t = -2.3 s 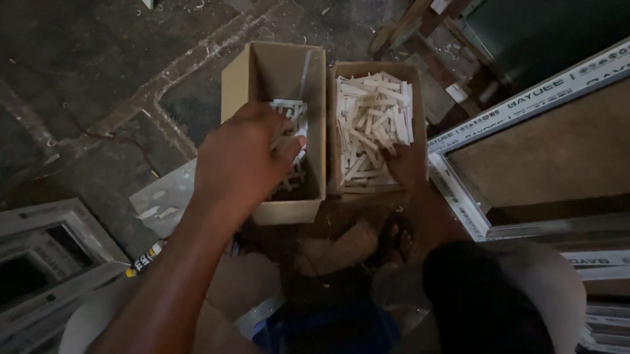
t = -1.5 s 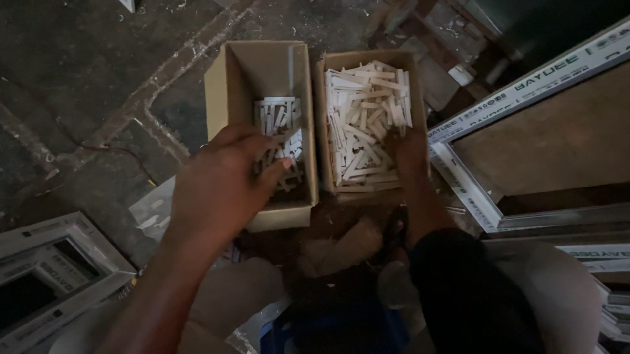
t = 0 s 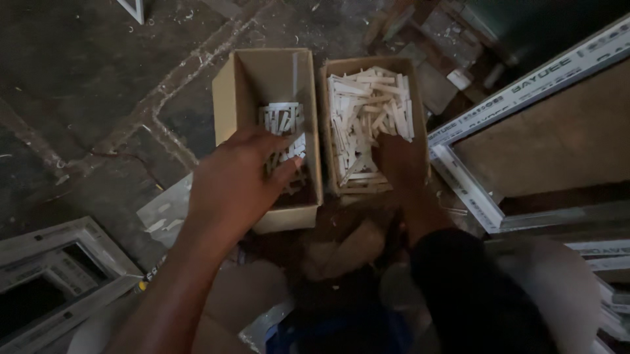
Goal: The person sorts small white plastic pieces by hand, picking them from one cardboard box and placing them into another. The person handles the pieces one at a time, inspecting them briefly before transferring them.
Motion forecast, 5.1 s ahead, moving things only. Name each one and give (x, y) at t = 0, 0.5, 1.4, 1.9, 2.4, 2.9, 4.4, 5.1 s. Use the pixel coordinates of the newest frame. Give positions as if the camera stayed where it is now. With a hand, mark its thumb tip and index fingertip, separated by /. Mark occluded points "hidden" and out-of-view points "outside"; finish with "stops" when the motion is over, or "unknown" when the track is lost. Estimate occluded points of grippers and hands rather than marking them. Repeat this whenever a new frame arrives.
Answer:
white plastic strip: hidden hidden (375, 170) (323, 137) (329, 143) (338, 150) (356, 143) (356, 142)
white plastic strip: hidden (398, 109) (391, 120) (373, 133) (354, 153) (355, 159) (361, 145) (360, 146)
left hand: (295, 163)/(284, 145) (316, 185)/(307, 161) (364, 193)/(351, 183) (330, 168)/(320, 157) (339, 176)/(327, 165) (342, 185)/(332, 164) (336, 174)/(336, 144) (329, 172)/(328, 146)
right hand: (375, 149)/(383, 146) (374, 124)/(375, 132) (402, 136)/(381, 137) (382, 149)/(380, 122) (361, 164)/(355, 156) (358, 168)/(357, 154) (394, 140)/(384, 118) (400, 138)/(385, 121)

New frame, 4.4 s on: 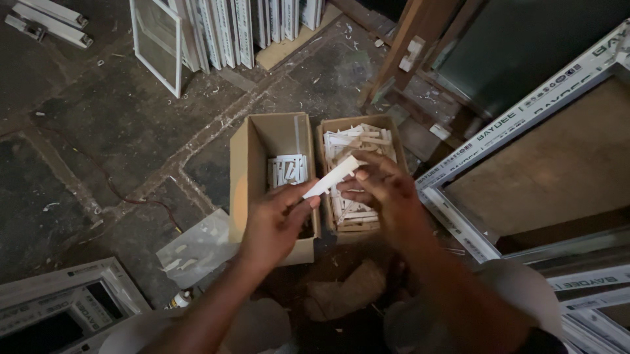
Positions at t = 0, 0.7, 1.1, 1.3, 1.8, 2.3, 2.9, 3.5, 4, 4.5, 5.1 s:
white plastic strip: (332, 178) (333, 178) (331, 178) (325, 182) (324, 181) (328, 180) (331, 188) (264, 184) hidden hidden hidden
left hand: (317, 202)/(317, 179) (312, 201)/(312, 182) (301, 191)/(303, 178) (300, 191)/(298, 177) (300, 194)/(302, 179) (298, 193)/(301, 180) (304, 199)/(306, 189) (269, 194)/(257, 186) (265, 189)/(248, 180) (271, 192)/(257, 179) (273, 193)/(264, 181)
right hand: (360, 174)/(354, 160) (365, 173)/(355, 163) (361, 177)/(355, 168) (359, 181)/(353, 172) (359, 184)/(358, 175) (362, 183)/(360, 171) (360, 182)/(360, 173) (404, 150)/(402, 147) (372, 208)/(371, 203) (349, 218)/(344, 210) (354, 188)/(365, 178)

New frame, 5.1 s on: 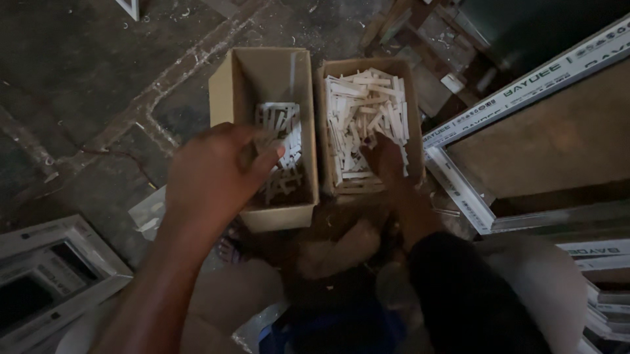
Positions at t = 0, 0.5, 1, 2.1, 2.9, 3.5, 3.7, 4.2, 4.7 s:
left hand: (279, 153)/(265, 135) (287, 157)/(269, 139) (292, 160)/(273, 141) (296, 159)/(279, 140) (299, 162)/(284, 141) (306, 168)/(291, 144) (306, 168)/(293, 144) stops
right hand: (359, 142)/(371, 131) (378, 130)/(387, 128) (373, 121)/(382, 115) (375, 119)/(383, 116) (354, 123)/(363, 116) (372, 107)/(375, 96) (370, 107)/(376, 100) (395, 106)/(392, 94) (366, 101)/(371, 98)

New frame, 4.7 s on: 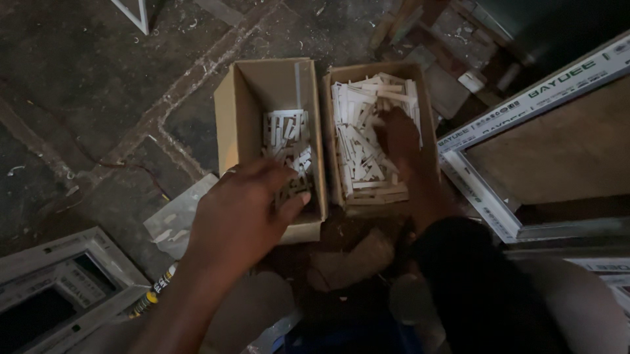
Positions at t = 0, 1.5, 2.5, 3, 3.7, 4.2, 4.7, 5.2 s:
white plastic strip: hidden (330, 163) (337, 176) (348, 182) (351, 180) (355, 166) (356, 173) (355, 175)
white plastic strip: hidden (371, 162) (355, 192) (357, 190) (355, 182) (363, 168) (360, 176) hidden
left hand: (302, 200)/(291, 179) (334, 190)/(325, 179) (339, 210)/(332, 187) (342, 224)/(345, 177) (353, 222)/(348, 177) (338, 206)/(340, 172) (339, 213)/(345, 178) (338, 212)/(344, 183)
right hand: (374, 111)/(380, 107) (375, 161)/(364, 162) (352, 183)/(350, 183) (363, 174)/(355, 176) (360, 175)/(358, 178) (395, 159)/(369, 127) (404, 151)/(377, 141) (387, 162)/(371, 143)

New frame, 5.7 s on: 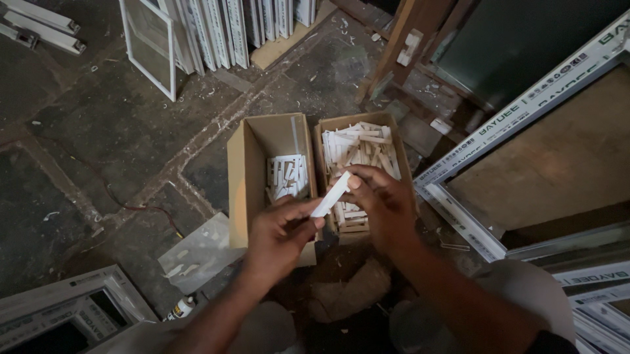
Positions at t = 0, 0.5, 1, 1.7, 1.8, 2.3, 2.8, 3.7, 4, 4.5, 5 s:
white plastic strip: (332, 195) (325, 190) (321, 187) (320, 195) (308, 187) hidden hidden hidden hidden hidden hidden
left hand: (321, 222)/(324, 199) (296, 205)/(304, 184) (292, 198)/(294, 184) (289, 207)/(290, 199) (285, 204)/(283, 196) (276, 209)/(256, 200) (264, 198)/(248, 188) (273, 195)/(261, 185) (275, 197)/(262, 186) (286, 203)/(274, 189) (282, 208)/(271, 193)
right hand: (354, 181)/(345, 172) (354, 181)/(342, 175) (350, 185)/(347, 176) (351, 184)/(356, 179) (368, 169)/(368, 169) (424, 138)/(426, 142) (387, 167)/(390, 163) (380, 156)/(379, 151) (380, 155)/(379, 151) (344, 167)/(348, 164) (350, 166)/(351, 164)

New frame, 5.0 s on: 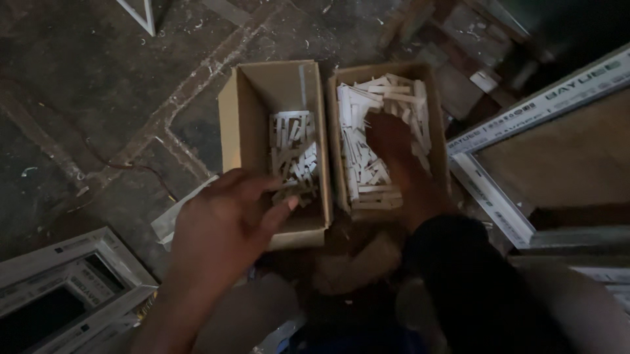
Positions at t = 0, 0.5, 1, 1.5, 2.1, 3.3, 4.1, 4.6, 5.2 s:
white plastic strip: hidden (383, 99) (354, 173) (391, 157) (376, 180) (318, 178) (336, 188) (326, 198) (311, 187)
white plastic strip: hidden (427, 78) (420, 177) (401, 190) (378, 214) (357, 189) (343, 199) (330, 204) (314, 191)
left hand: (291, 204)/(275, 180) (293, 194)/(297, 174) (330, 208)/(329, 195) (358, 234)/(355, 214) (354, 235)/(361, 213) (327, 204)/(324, 189) (339, 213)/(335, 188) (309, 196)/(310, 177) (280, 181)/(289, 161)
right hand: (372, 128)/(372, 124) (403, 91)/(406, 99) (385, 185)/(382, 171) (391, 161)/(380, 158) (381, 183)/(360, 178) (355, 207)/(353, 198) (343, 221)/(343, 206) (334, 226)/(332, 194) (340, 216)/(327, 194)

